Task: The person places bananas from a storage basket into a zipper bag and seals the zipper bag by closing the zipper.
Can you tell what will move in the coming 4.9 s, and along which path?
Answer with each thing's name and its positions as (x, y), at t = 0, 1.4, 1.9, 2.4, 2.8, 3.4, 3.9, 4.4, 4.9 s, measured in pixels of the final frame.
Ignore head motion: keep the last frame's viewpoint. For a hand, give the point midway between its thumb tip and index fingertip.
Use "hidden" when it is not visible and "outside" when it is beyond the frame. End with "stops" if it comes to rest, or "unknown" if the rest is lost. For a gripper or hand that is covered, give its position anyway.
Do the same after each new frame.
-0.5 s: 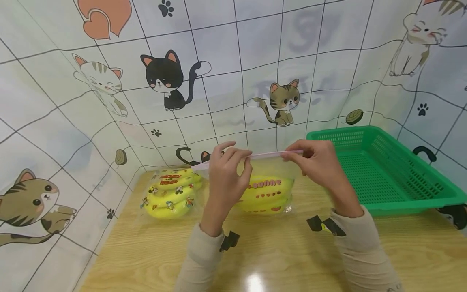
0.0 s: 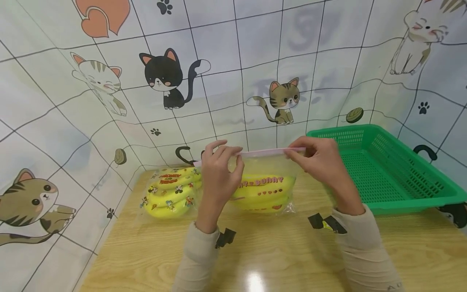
clear pink-zip bag of bananas: (255, 183) (260, 182) (262, 181) (263, 180) (263, 179) (265, 179) (264, 178) (261, 176) (257, 173)
left hand: (242, 153) (231, 154) (227, 154) (221, 153) (220, 153) (215, 152) (236, 181) (243, 183) (235, 180)
right hand: (289, 153) (294, 150) (293, 150) (296, 148) (296, 147) (297, 145) (297, 144) (296, 167) (279, 181)

